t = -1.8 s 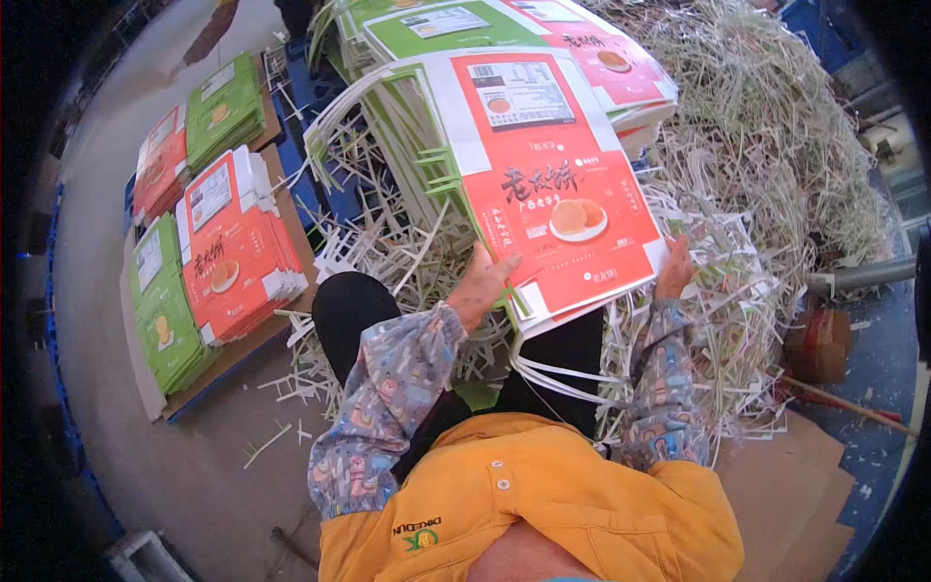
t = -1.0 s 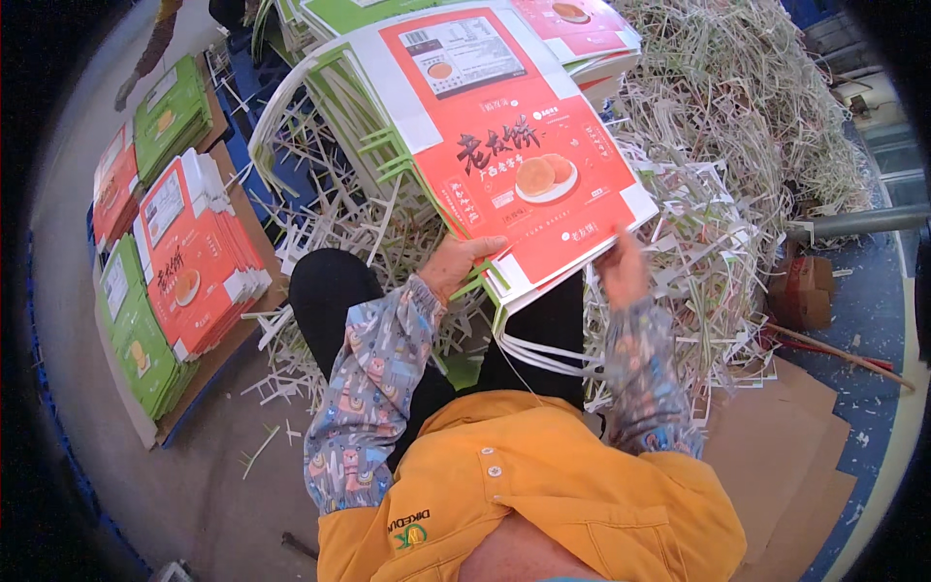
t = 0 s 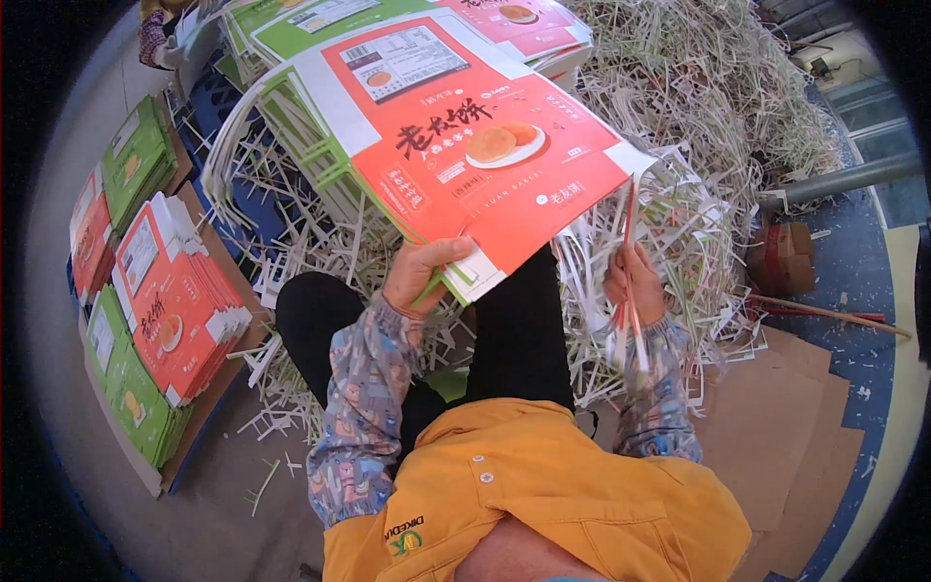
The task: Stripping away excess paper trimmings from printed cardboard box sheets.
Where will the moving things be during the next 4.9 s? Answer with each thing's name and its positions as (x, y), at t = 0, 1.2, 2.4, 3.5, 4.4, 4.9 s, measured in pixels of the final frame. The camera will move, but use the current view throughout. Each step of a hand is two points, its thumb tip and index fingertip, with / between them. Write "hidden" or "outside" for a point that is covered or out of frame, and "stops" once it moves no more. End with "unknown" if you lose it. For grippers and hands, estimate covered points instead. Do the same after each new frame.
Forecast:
red printed box sheets: (454, 128) (489, 155) (516, 181) (518, 172) (458, 204) (453, 201)
green and white paper trimming strips: (323, 160) (422, 280) (317, 165) (272, 82) hidden hidden
left hand: (466, 245)/(465, 210) (416, 302)/(408, 302) (372, 149)/(359, 156) (253, 64)/(253, 74) (432, 282)/(426, 265) (444, 293)/(432, 272)
right hand: (633, 247)/(624, 265) (598, 203)/(588, 193) (629, 245)/(617, 234) (635, 259)/(607, 244) (639, 252)/(633, 246) (616, 256)/(598, 247)

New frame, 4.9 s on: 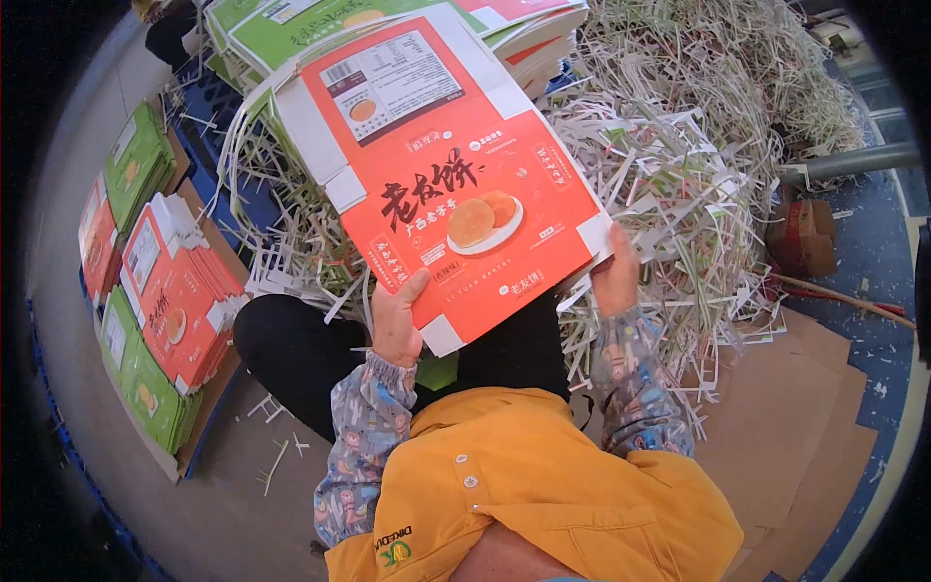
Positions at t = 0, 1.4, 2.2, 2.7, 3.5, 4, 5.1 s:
red printed box sheets: (436, 175) (427, 208) (426, 200) (403, 211) (207, 384) (156, 303) (373, 106)
long white paper trimming strips: (284, 76) (284, 76) (356, 53) (348, 4) (365, 59) (750, 132) hidden
left hand: (426, 272)/(416, 250) (383, 331)/(375, 300) (385, 329)/(379, 303) (372, 343)/(368, 312) (244, 530)/(204, 494) (147, 409)/(122, 380) (344, 183)/(342, 168)
right hand: (622, 227)/(603, 217) (586, 28)/(585, 24) (506, 37)/(506, 46) outside outside/(523, 3) (792, 173)/(801, 167) (496, 112)/(487, 116)

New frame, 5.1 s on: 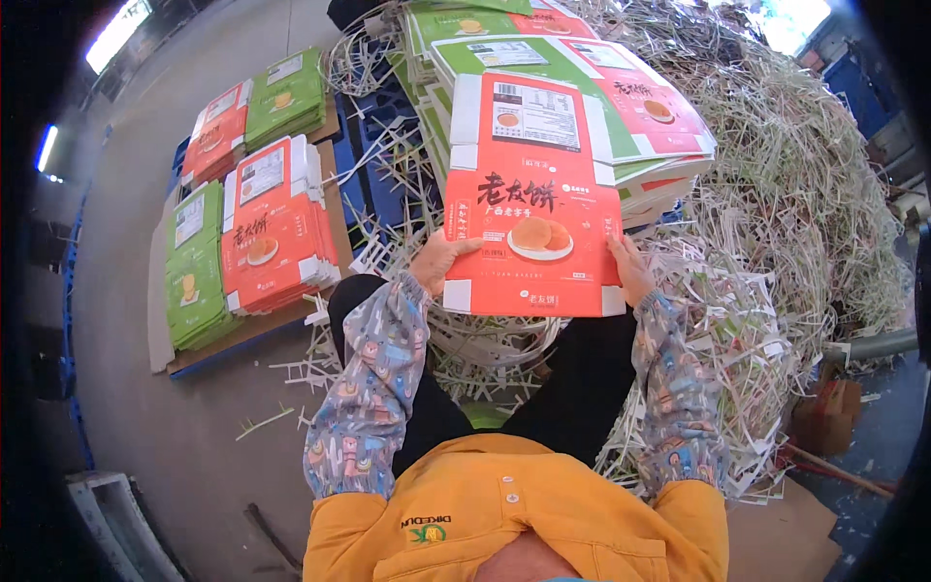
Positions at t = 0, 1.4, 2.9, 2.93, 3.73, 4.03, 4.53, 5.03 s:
red printed box sheets: (534, 194) (190, 168) (269, 218) stops
green and red printed box sheets: (589, 84) (589, 84) (589, 84) (589, 84) (589, 84) (569, 94) (576, 87) (577, 87)
left hand: (480, 239)/(480, 225) (208, 200)/(203, 194) (390, 178)/(396, 173) (427, 171)/(435, 167) (530, 195)/(527, 187) (533, 197)/(527, 184) (519, 191)/(520, 178) (545, 197)/(546, 186)
right hand: (613, 236)/(604, 236) (426, 217)/(420, 224) (574, 210)/(567, 210) (576, 201)/(569, 200) (559, 184)/(559, 178) (563, 185)/(562, 178) (579, 152)/(575, 157) (577, 163)/(579, 167)

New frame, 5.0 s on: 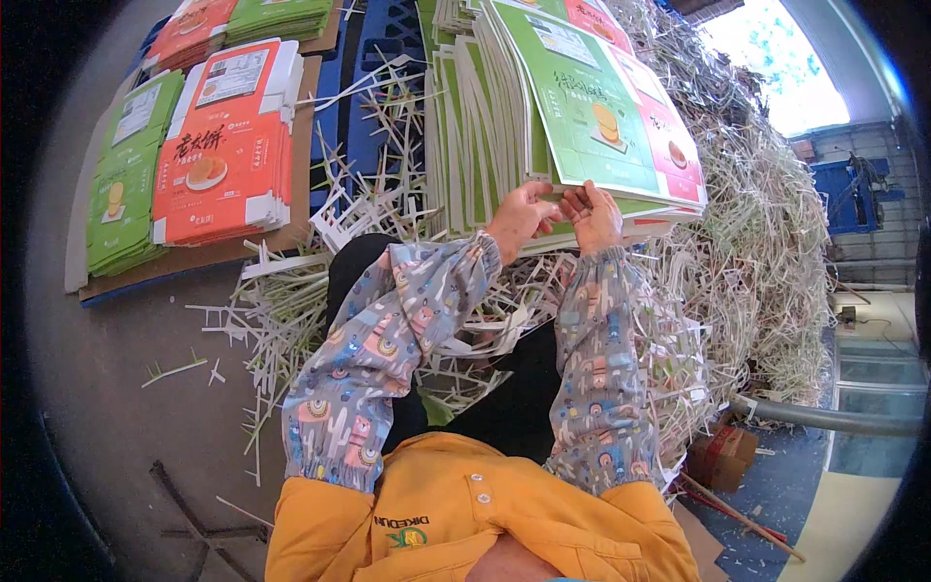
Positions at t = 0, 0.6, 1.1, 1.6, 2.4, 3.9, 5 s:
green and red printed box sheets: (611, 105) (611, 101) (606, 100) (609, 100) (610, 106) (647, 121) (563, 178)
left hand: (554, 209)/(553, 194) (526, 188)/(523, 173) (533, 185)/(533, 171) (540, 179)/(544, 164) (533, 198)/(537, 186) (495, 160)/(504, 162) (520, 256)/(515, 242)
right hand: (590, 182)/(589, 186) (600, 171)/(596, 177) (577, 167)/(574, 173) (602, 163)/(595, 162) (593, 179)/(587, 185) (689, 184)/(679, 172) (630, 279)/(635, 281)

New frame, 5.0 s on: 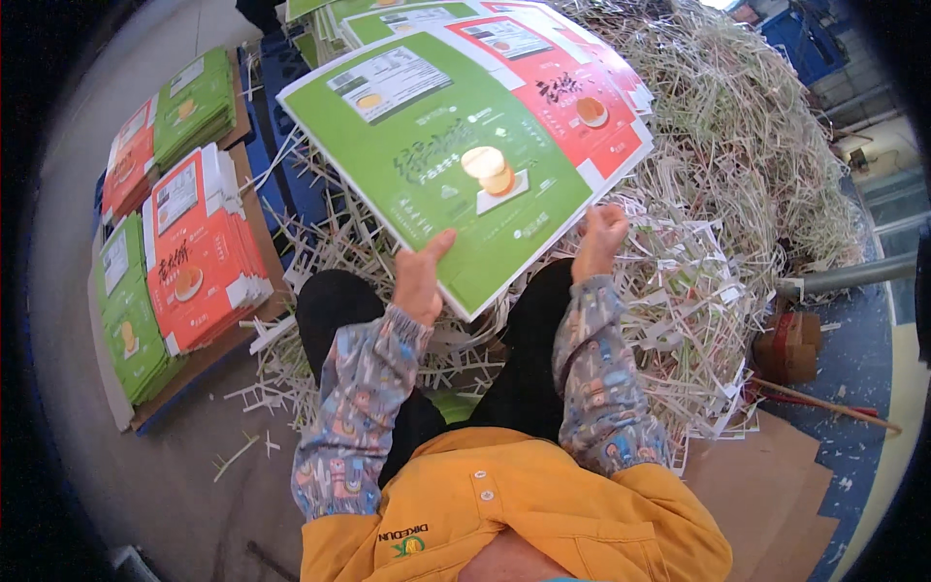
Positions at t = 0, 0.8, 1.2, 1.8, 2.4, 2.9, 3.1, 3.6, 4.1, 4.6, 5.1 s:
green and red printed box sheets: (473, 143) (467, 151) (468, 155) (474, 154) (477, 153) (480, 155) (478, 152) (486, 145) (468, 155) (475, 158) (525, 156)
white and green paper edge strips: hidden hidden hidden hidden hidden (518, 303) (512, 318) (589, 280) hidden hidden hidden
left hand: (452, 234)/(448, 222) (432, 256)/(423, 237) (430, 256)/(421, 240) (443, 254)/(433, 235) (458, 263)/(447, 238) (457, 261)/(448, 233) (455, 255)/(449, 230) (438, 238)/(436, 213) (442, 249)/(439, 226) (456, 292)/(471, 297) (382, 326)/(378, 330)
right hand: (594, 207)/(601, 206) (609, 168)/(603, 171) (608, 178)/(600, 179) (602, 183)/(592, 179) (562, 233)/(547, 228) (575, 247)/(557, 236) (571, 251)/(565, 262) (607, 239)/(604, 243) (581, 254)/(582, 247) (534, 222)/(522, 213) (622, 217)/(605, 210)

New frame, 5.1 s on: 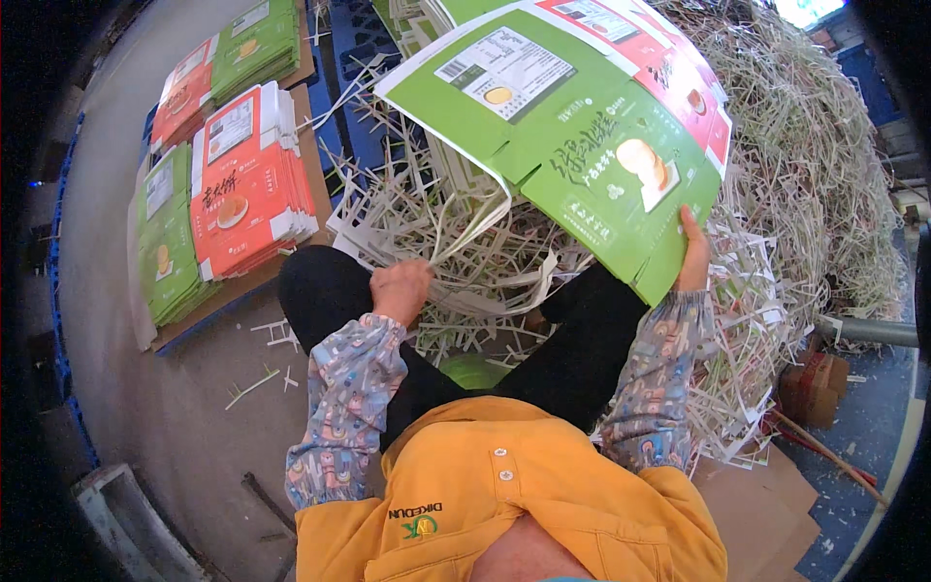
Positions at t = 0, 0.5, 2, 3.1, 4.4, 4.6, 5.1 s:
green and red printed box sheets: (596, 128) (581, 132) (596, 144) (593, 150) (582, 140) (520, 144) (413, 178)
white paper edge strips: (468, 233) (469, 164) (394, 93) hidden hidden hidden hidden
left hand: (424, 274)/(419, 278) (506, 174)/(516, 170) (405, 85)/(413, 94) (353, 112)/(348, 122) (468, 240)/(461, 223) (375, 234)/(379, 212) (294, 251)/(301, 221)
right hand: (685, 209)/(669, 199) (667, 216)/(653, 207) (689, 234)/(672, 225) (684, 250)/(661, 239) (684, 202)/(696, 190) (711, 195)/(703, 184) (674, 222)/(677, 220)

